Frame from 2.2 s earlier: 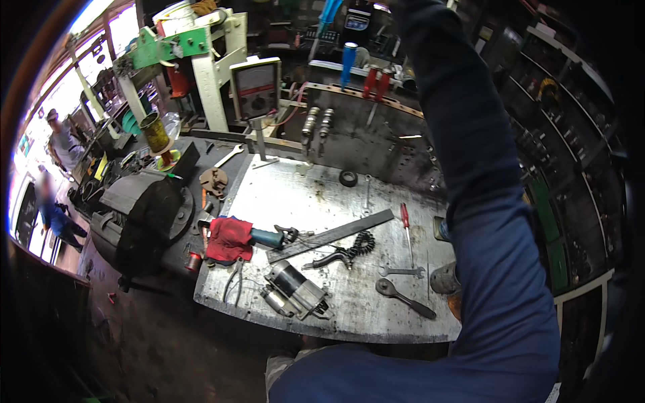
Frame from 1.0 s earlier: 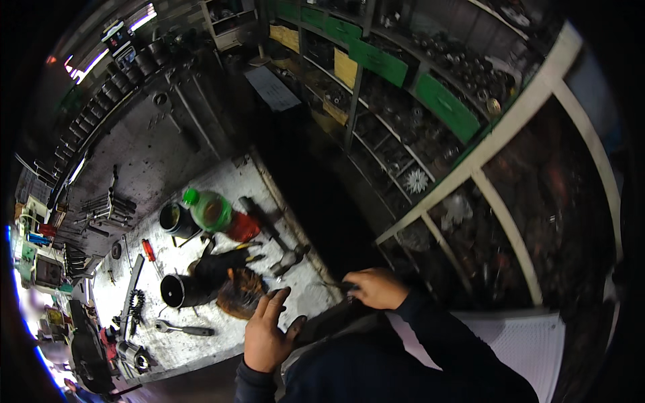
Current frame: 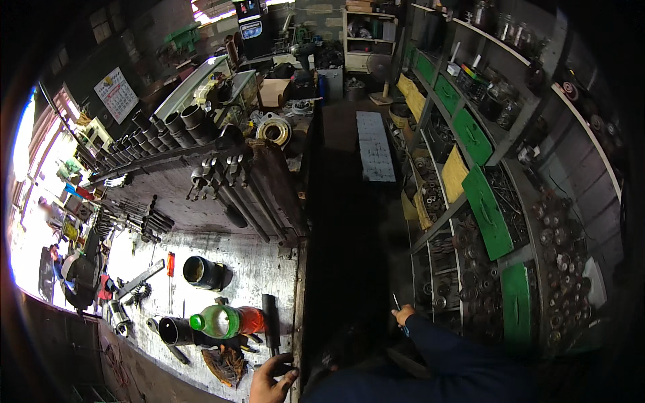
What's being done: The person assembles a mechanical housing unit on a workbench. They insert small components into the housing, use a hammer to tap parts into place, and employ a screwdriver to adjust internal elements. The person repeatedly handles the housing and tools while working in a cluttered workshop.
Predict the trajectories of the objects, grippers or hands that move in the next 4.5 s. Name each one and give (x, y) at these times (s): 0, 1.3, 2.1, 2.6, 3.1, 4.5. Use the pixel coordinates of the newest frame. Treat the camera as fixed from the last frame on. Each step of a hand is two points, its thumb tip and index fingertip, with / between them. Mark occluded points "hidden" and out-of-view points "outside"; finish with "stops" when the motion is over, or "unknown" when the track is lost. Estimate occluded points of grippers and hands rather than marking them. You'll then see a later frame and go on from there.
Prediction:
blue-handled flat file: (399, 310) (341, 105) (308, 112) stops
left hand: (296, 372)/(288, 356) (332, 132)/(323, 132) (302, 115)/(296, 113) (302, 118)/(296, 116) (302, 116)/(295, 114) (309, 119)/(295, 114)
right hand: (392, 311)/(402, 309) (336, 108)/(341, 115) (306, 114)/(310, 118) (304, 117)/(308, 119) (304, 115)/(307, 118) (303, 115)/(298, 118)

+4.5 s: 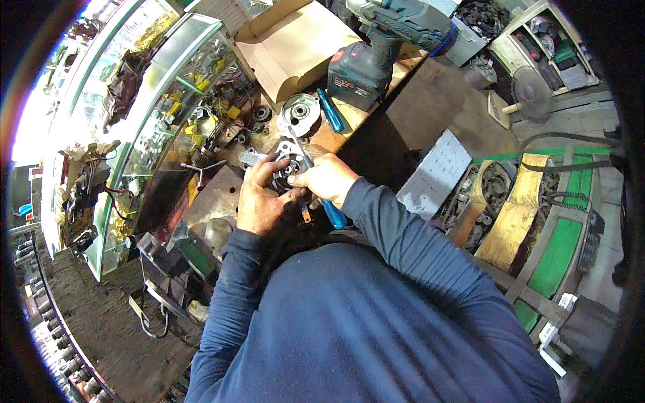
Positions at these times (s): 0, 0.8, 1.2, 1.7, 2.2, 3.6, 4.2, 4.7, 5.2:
blue-handled flat file: (311, 171) (312, 180) (312, 178) (320, 175) (341, 178) (332, 171) (335, 172) (342, 176) (344, 174)
aluminium starter motor housing: (283, 169) (281, 171) (281, 168) (286, 170) (289, 170) (289, 170) (294, 172) stops
short orange and white hacksaw blade: (304, 210) (291, 216) hidden hidden hidden hidden hidden hidden hidden
left hand: (298, 194)/(284, 160) (288, 191)/(282, 159) (288, 182)/(282, 157) (286, 179)/(280, 155) (287, 180)/(282, 157) (289, 176)/(284, 157) (300, 180)/(295, 161) stops
right hand: (290, 183)/(288, 167) (279, 177)/(282, 183) (288, 179)/(289, 185) (314, 184)/(302, 170) (345, 187)/(338, 171) (338, 174)/(339, 173) (333, 175)/(331, 184) (349, 179)/(346, 174) (345, 181)/(345, 174)

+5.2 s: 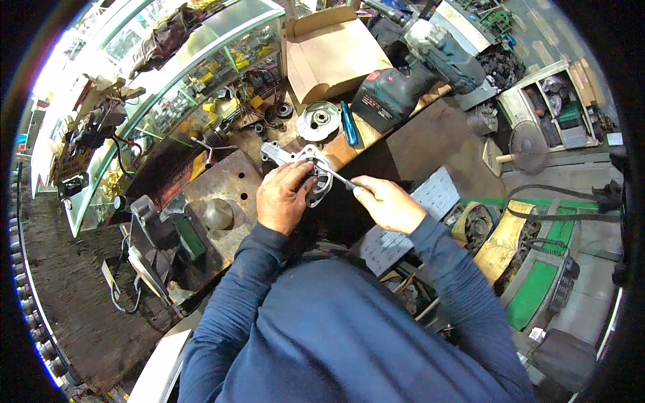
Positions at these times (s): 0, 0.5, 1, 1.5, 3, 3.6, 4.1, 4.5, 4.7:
blue-handled flat file: (352, 185) (325, 170) (319, 173) (312, 171) (293, 128) (298, 134) (290, 141) (294, 137) (297, 138)
aluminium starter motor housing: (307, 172) (300, 173) (307, 171) (302, 173) (282, 145) stops
short orange and white hacksaw blade: hidden hidden hidden hidden hidden (298, 188) (278, 197) stops
small metal retaining collar: hidden hidden hidden hidden (261, 163) (276, 159) (259, 171) stops
left hand: (313, 181)/(310, 165) (311, 181)/(306, 176) (306, 180)/(304, 170) (302, 205)/(297, 209) (257, 164)/(262, 161) (268, 162)/(269, 153) (256, 170)/(257, 159) stops
right hand: (352, 192)/(351, 186) (319, 187)/(321, 166) (312, 188)/(317, 171) (307, 183)/(311, 161) (293, 144)/(296, 129) (300, 150)/(285, 131) (296, 159)/(291, 138) (298, 158)/(295, 138) (299, 158)/(297, 138)

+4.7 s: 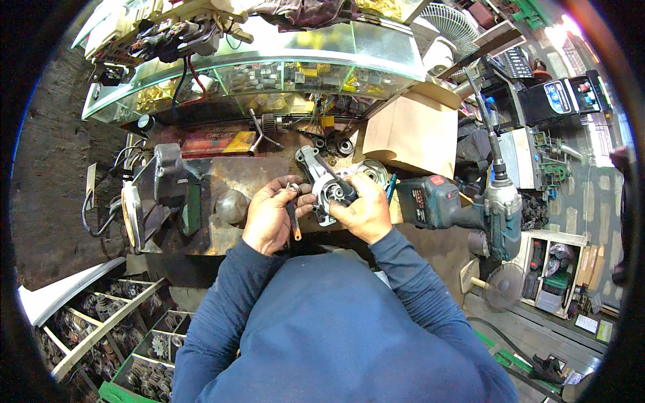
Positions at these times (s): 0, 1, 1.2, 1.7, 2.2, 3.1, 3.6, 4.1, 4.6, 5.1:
blue-handled flat file: (343, 184) (384, 164) (386, 171) (387, 180) (372, 179) (370, 183) (353, 183) (371, 183) (369, 161) (360, 151)
short orange and white hacksaw blade: (294, 222) (299, 224) (302, 221) (305, 229) (309, 238) (321, 232) (322, 240) (313, 235) (305, 229) (300, 226)
small steel pinion gear: hidden (369, 163) (371, 168) (365, 183) (348, 187) (343, 182) (330, 180) (344, 189) (358, 174) hidden
small metal retaining collar: (293, 187) (303, 190) (302, 192) hidden hidden hidden hidden hidden (287, 190) (283, 202)
left hand: (292, 187)/(298, 177) (301, 190)/(310, 181) (297, 190)/(308, 178) (353, 192)/(351, 186) (337, 193)/(339, 188) (325, 176)/(328, 177) (309, 178)/(326, 184) (327, 200)/(326, 192) (279, 176)/(287, 186) (272, 187)/(280, 190)
right hand: (333, 204)/(342, 183) (364, 168)/(364, 159) (369, 175)/(365, 162) (357, 199)/(359, 172) (348, 204)/(347, 174) (350, 192)/(353, 174) (332, 195)/(337, 173) (354, 194)/(347, 189) (358, 174)/(366, 160) (350, 164)/(360, 155)

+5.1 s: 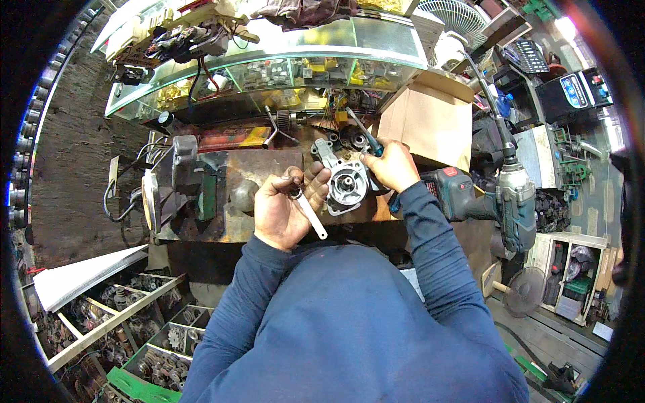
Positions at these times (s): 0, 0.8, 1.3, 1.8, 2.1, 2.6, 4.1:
blue-handled flat file: (374, 145) (381, 204) (402, 173) (366, 183) (395, 217) (386, 233) (118, 285)
blue-handled screwdriver: (411, 183) (411, 183) (411, 183) (411, 183) (411, 183) (408, 188) (111, 307)
short orange and white hacksaw blade: (311, 216) hidden hidden hidden hidden hidden (133, 271)
small metal retaining collar: (295, 191) (292, 171) (271, 194) hidden hidden hidden hidden
left hand: (284, 178)/(292, 180) (288, 154)/(291, 159) (259, 189)/(267, 183) (232, 241)/(252, 232) (258, 242)/(270, 233) (289, 226)/(294, 222) (112, 285)/(126, 287)
right hand: (364, 157)/(374, 150) (356, 220)/(361, 223) (390, 184)/(394, 184) (346, 198)/(346, 193) (380, 218)/(387, 216) (392, 239)/(393, 231) (134, 289)/(139, 287)

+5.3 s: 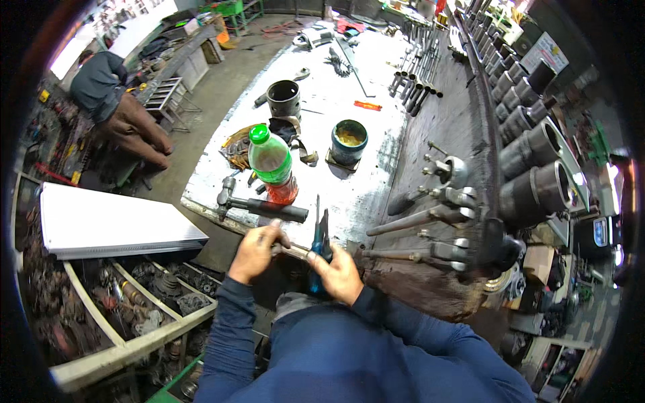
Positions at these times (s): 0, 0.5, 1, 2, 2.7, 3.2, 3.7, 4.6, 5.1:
blue-handled flat file: (326, 245) (316, 180) (313, 201) hidden hidden hidden hidden hidden hidden
blue-handled screwdriver: (316, 247) (318, 178) (317, 183) hidden hidden hidden hidden hidden hidden
aluminium starter motor housing: (514, 282) (514, 282) (514, 282) (514, 282) (514, 282) (510, 281) (517, 279) (510, 284) (504, 292)
left hand: (276, 221)/(286, 239) (258, 223)/(266, 243) (285, 256)/(289, 260) (484, 333)/(470, 331) (517, 295)/(510, 295) (513, 288)/(510, 290) (514, 288)/(510, 291) (513, 310)/(510, 275) (514, 290)/(502, 282)
right hand: (309, 256)/(310, 247) (316, 194)/(326, 190) (341, 297)/(346, 286) (507, 297)/(517, 285) (515, 263)/(518, 253) (506, 281)/(512, 266) (522, 282)/(523, 273) (512, 281)/(503, 277) (508, 284)/(500, 284)

